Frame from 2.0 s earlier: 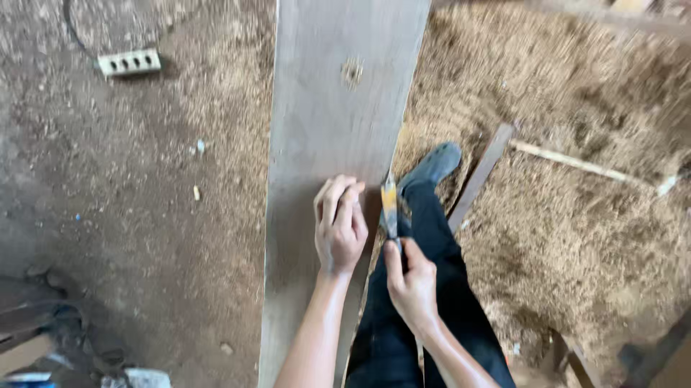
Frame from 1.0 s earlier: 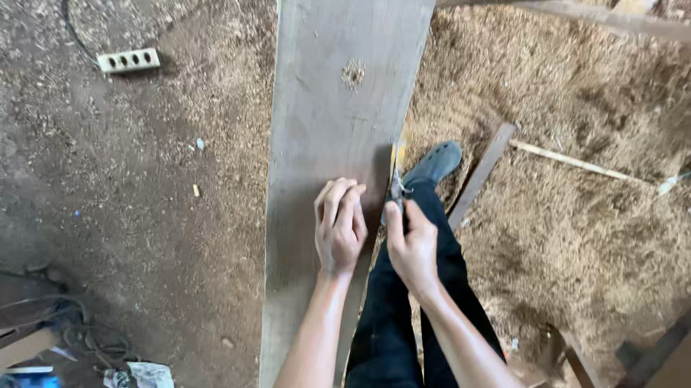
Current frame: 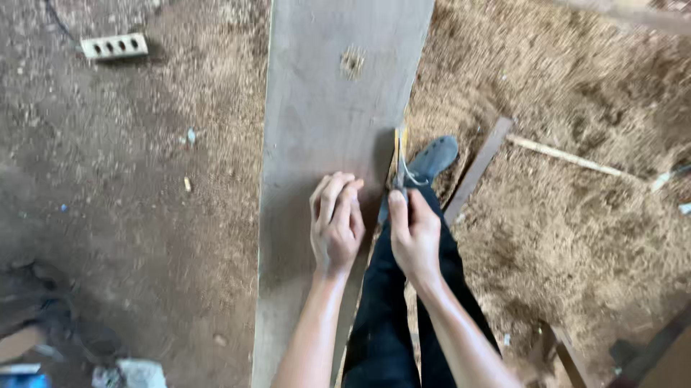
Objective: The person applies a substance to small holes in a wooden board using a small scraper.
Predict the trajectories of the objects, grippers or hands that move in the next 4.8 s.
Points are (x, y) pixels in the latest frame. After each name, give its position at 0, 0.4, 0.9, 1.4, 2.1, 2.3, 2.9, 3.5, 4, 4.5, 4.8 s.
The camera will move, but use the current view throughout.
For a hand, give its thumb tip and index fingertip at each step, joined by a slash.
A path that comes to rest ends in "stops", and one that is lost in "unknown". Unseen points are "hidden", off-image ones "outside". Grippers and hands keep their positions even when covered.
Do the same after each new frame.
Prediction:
small metal scraper with yellow-stained blade: (399, 172) (399, 168) (400, 167) (430, 188) (459, 211) (409, 183) (391, 168) (400, 190) (415, 182) (411, 141) (422, 117)
left hand: (353, 196)/(358, 185) (354, 194)/(357, 183) (398, 184)/(382, 161) (403, 152)/(413, 130) (449, 144)/(462, 115) (375, 134)/(380, 120) (366, 131)/(372, 119) (363, 137)/(371, 127) (368, 135)/(372, 125) (379, 105)/(381, 94) (382, 93)/(383, 82)
right hand: (398, 204)/(396, 219) (395, 196)/(394, 214) (407, 196)/(402, 198) (434, 208)/(434, 227) (459, 214)/(449, 223) (418, 212)/(418, 229) (393, 197)/(397, 208) (399, 202)/(401, 209) (410, 196)/(409, 211) (412, 150)/(410, 159) (418, 133)/(417, 143)

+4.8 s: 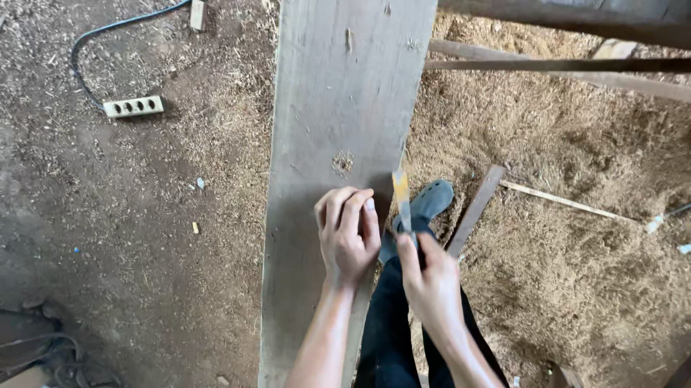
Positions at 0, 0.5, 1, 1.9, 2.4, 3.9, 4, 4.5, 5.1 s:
small metal scraper with yellow-stained blade: (405, 212) (406, 196) (404, 195) (402, 202) (396, 234) (404, 202) (407, 188) (403, 199) (403, 190)
right hand: (401, 229)/(402, 233) (403, 229)/(404, 236) (400, 224)/(403, 236) (401, 240)/(405, 252) (394, 251)/(394, 258) (402, 219)/(406, 227) (405, 218)/(403, 234) (402, 226)/(407, 238) (402, 228)/(407, 241)

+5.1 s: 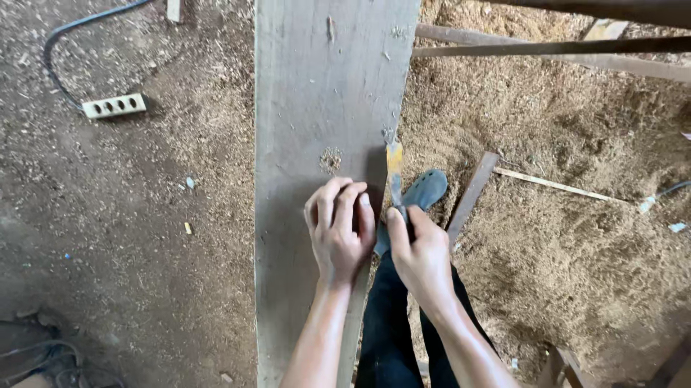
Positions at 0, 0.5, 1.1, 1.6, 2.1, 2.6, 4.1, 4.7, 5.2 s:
small metal scraper with yellow-stained blade: (396, 188) (397, 198) (390, 242) (390, 200) (398, 189) (396, 212) (417, 140) (403, 142) (397, 140)
left hand: (364, 199)/(362, 188) (361, 203)/(361, 192) (346, 195)/(352, 183) (346, 206)/(350, 192) (344, 206)/(350, 191) (348, 201)/(354, 189) (380, 115)/(380, 100) (371, 97)/(375, 85) (371, 102)/(373, 88)
right hand: (397, 227)/(403, 240) (397, 225)/(405, 246) (389, 247)/(391, 251) (393, 233)/(399, 246) (396, 223)/(402, 240) (396, 229)/(400, 243) (415, 161)/(417, 172) (401, 162)/(406, 176) (397, 168)/(401, 182)

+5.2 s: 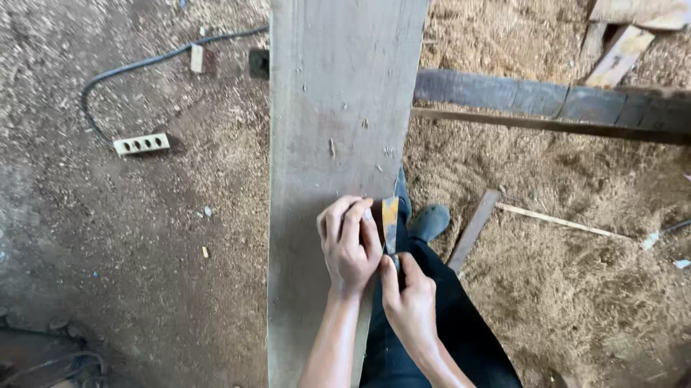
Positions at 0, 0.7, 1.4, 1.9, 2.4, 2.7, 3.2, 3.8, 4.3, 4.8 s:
small metal scraper with yellow-stained blade: (390, 237) (401, 230) (397, 244) (397, 256) (398, 244) (399, 244) (409, 231) (455, 227) (435, 221) (404, 249)
left hand: (366, 215)/(368, 205) (368, 211)/(371, 201) (363, 222)/(368, 209) (359, 219)/(364, 208) (369, 216)/(372, 206) (370, 212)/(372, 201) (373, 208)/(364, 184) (396, 249)/(381, 212) (410, 272)/(399, 233) (372, 225)/(355, 192)
right hand: (389, 264)/(393, 273) (400, 255)/(405, 266) (398, 268)/(404, 277) (393, 274)/(398, 285) (396, 254)/(404, 266) (396, 254)/(404, 266) (411, 262)/(417, 279) (462, 246)/(453, 262) (443, 244)/(439, 263) (407, 262)/(413, 278)

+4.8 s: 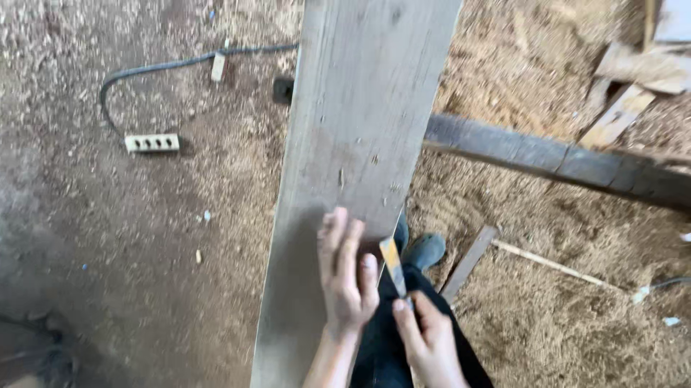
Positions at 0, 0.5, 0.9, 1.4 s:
small metal scraper with yellow-stained blade: (397, 278) (408, 253) (439, 242) (445, 269)
left hand: (369, 255)/(356, 221) (386, 221)/(385, 185) (390, 224)/(375, 187) (439, 257)/(448, 218)
right hand: (400, 292)/(404, 308) (405, 279)/(398, 289) (430, 268)/(417, 277) (460, 265)/(445, 273)

